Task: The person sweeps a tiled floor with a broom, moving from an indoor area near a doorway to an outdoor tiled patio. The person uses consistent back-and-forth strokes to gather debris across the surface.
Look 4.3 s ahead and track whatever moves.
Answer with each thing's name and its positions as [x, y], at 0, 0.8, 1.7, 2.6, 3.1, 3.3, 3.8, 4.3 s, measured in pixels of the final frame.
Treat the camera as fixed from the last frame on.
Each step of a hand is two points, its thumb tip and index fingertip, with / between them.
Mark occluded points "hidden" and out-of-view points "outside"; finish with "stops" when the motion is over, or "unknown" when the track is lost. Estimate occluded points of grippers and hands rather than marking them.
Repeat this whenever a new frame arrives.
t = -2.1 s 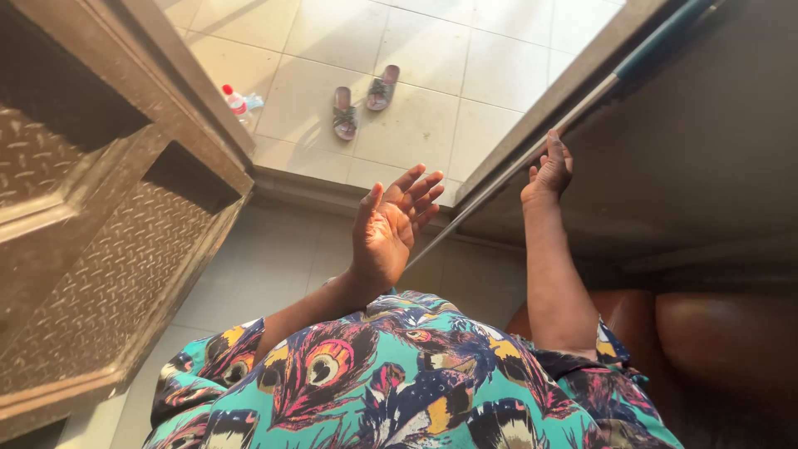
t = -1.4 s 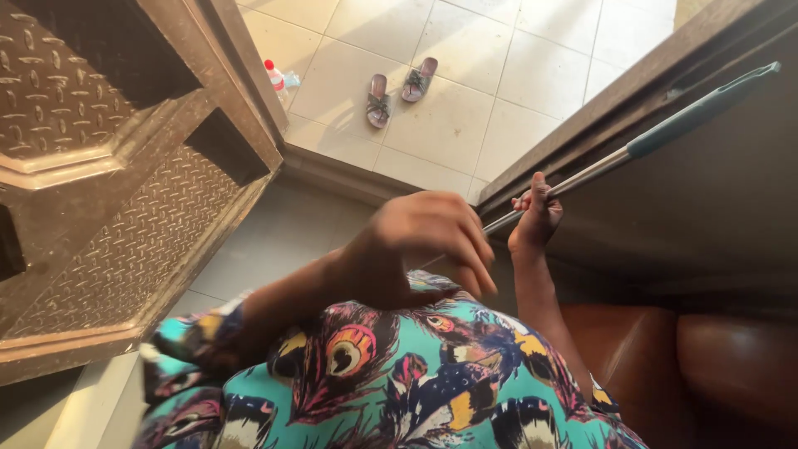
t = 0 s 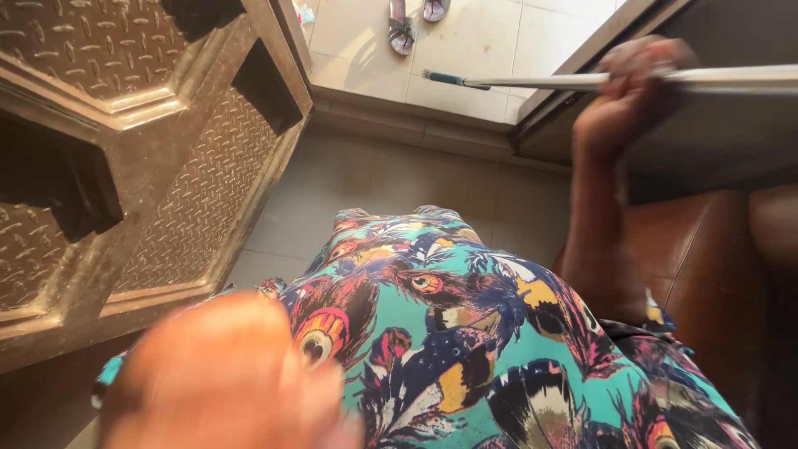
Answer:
broom with metal pole and teal head: [586, 82] [466, 145] [519, 81] [545, 84] [495, 109] [488, 94] [450, 110] [454, 87]
left hand: [392, 345]/[381, 319] [485, 357]/[538, 256] [529, 187]/[540, 151] [556, 165]/[560, 141] [511, 209]/[507, 183] [506, 177]/[502, 153] [468, 212]/[455, 187] [481, 154]/[467, 131]
right hand: [668, 55]/[639, 87] [448, 149]/[463, 140] [473, 71]/[494, 87] [495, 76]/[518, 91] [440, 109]/[468, 122] [447, 95]/[468, 105] [396, 116]/[425, 124] [418, 79]/[443, 89]

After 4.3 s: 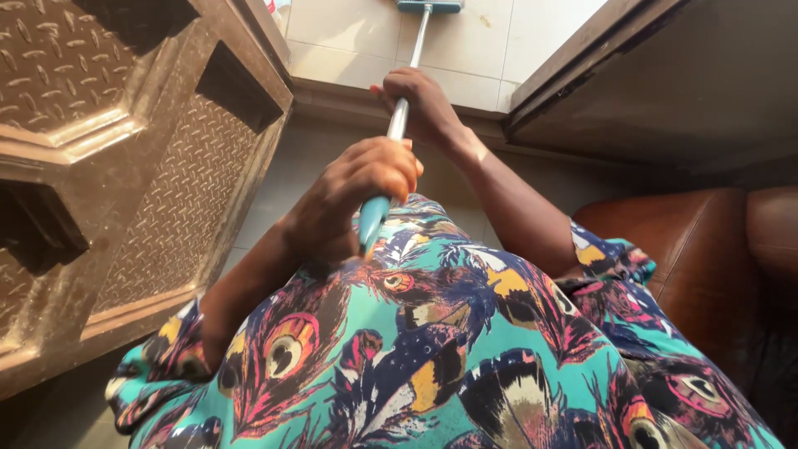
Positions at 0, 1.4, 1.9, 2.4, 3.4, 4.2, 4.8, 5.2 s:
broom with metal pole and teal head: [400, 115] [475, 107] [521, 50] [433, 94] [313, 44] outside [413, 14] [402, 41]
left hand: [410, 221]/[396, 192] [421, 229]/[460, 189] [511, 164]/[534, 116] [496, 196]/[449, 183] [224, 159]/[222, 143] [270, 43]/[266, 52] [381, 107]/[397, 62] [364, 73]/[361, 75]
right hand: [374, 91]/[401, 101] [440, 91]/[463, 106] [473, 30]/[502, 52] [375, 94]/[409, 103] [286, 67]/[331, 72] [322, 1]/[357, 14] [390, 6]/[417, 23] [377, 45]/[408, 60]

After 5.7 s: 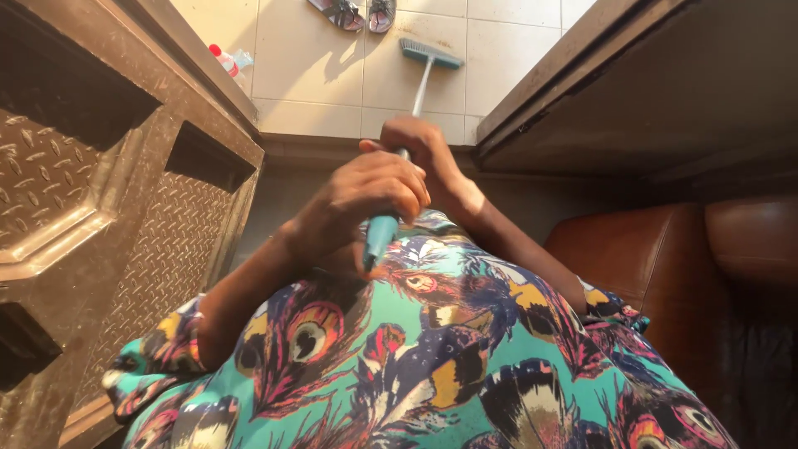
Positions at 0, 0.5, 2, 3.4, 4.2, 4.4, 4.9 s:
broom with metal pole and teal head: [409, 140] [462, 164] [387, 250] [531, 279] outside outside outside
left hand: [398, 270]/[401, 221] [473, 350]/[485, 279] [375, 440]/[370, 391] outside/[589, 431] outside outside outside
right hand: [367, 152]/[396, 155] [423, 193]/[451, 193] [344, 266]/[372, 269] [474, 267]/[507, 277] [568, 444]/[574, 419] outside outside

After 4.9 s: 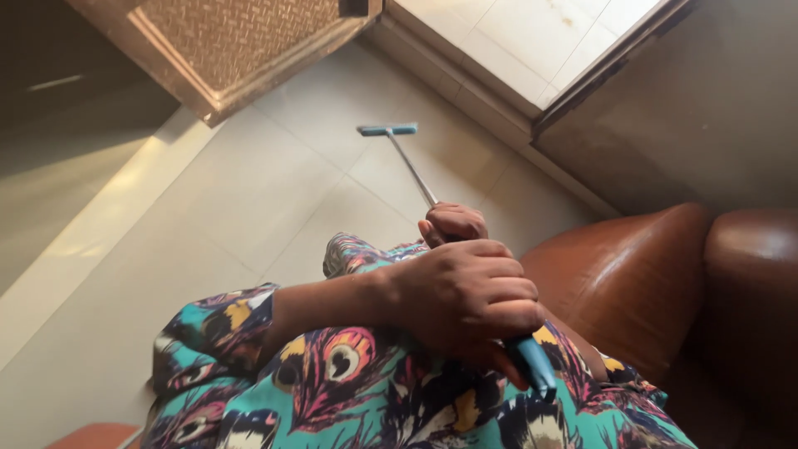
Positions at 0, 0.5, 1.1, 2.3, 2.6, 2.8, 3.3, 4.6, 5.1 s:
broom with metal pole and teal head: [431, 200] [477, 265] [468, 218] [408, 79] [402, 43] [415, 43] outside outside outside
left hand: [512, 390]/[526, 322] [578, 392]/[565, 342] [523, 302]/[531, 275] [450, 133]/[454, 103] [448, 99]/[449, 66] [459, 87]/[464, 52] [463, 37]/[472, 10] outside outside
right hand: [416, 227]/[440, 236] [473, 271]/[479, 272] [460, 234]/[465, 238] [420, 107]/[410, 99] [414, 93]/[402, 86] [422, 100]/[414, 93] [425, 46]/[414, 43] [411, 4]/[398, 15] [420, 1]/outside

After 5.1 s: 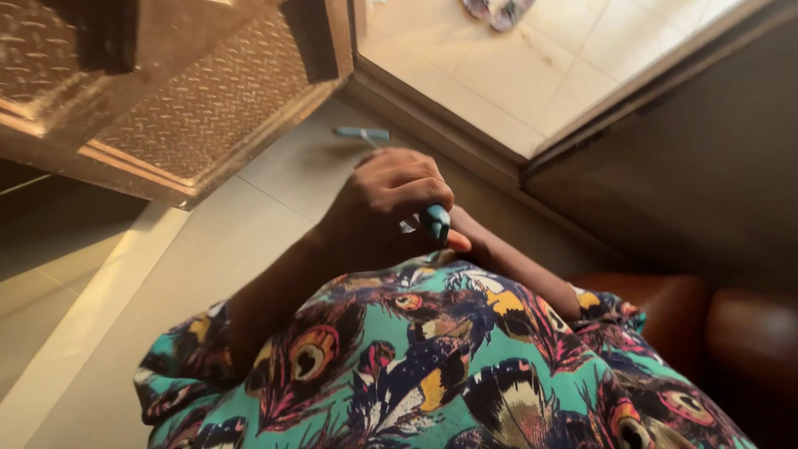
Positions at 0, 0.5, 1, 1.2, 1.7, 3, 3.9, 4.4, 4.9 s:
broom with metal pole and teal head: [377, 150] [472, 126] [453, 102] outside outside outside outside outside outside
left hand: [457, 229]/[440, 199] [504, 259]/[475, 234] [658, 70]/[609, 76] outside outside outside outside outside outside
right hand: [383, 214]/[370, 184] [414, 166]/[415, 129] [454, 62]/[458, 32] [495, 17]/outside outside outside outside outside outside

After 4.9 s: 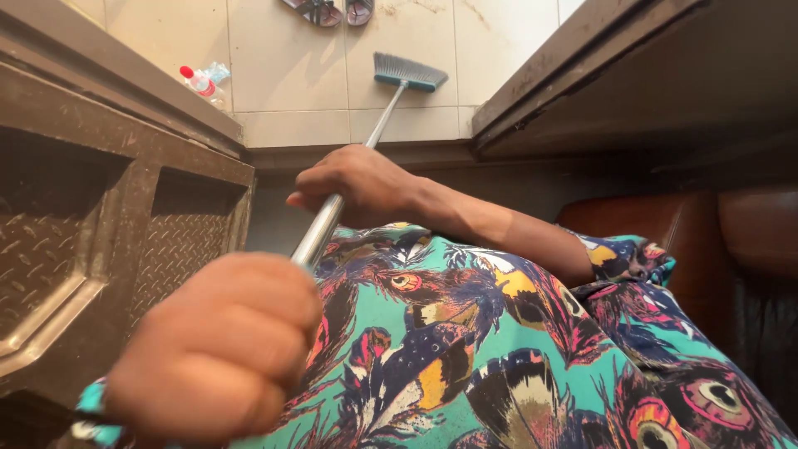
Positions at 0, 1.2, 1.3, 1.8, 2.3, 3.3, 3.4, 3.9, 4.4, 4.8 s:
broom with metal pole and teal head: [329, 215] [327, 151] [317, 171] [308, 174] [368, 121] [457, 11] [457, 7] outside outside outside
left hand: [273, 405]/[263, 371] [237, 320]/[284, 267] [203, 392]/[272, 306] [130, 400]/[240, 305] [319, 257]/[330, 217] [473, 35]/[445, 93] outside/[427, 81] outside unknown
right hand: [301, 210]/[328, 202] [306, 131]/[337, 132] [303, 148]/[330, 149] [292, 156]/[332, 158] [340, 111]/[375, 114] [389, 33]/[428, 40] [391, 27]/[429, 34] outside outside outside

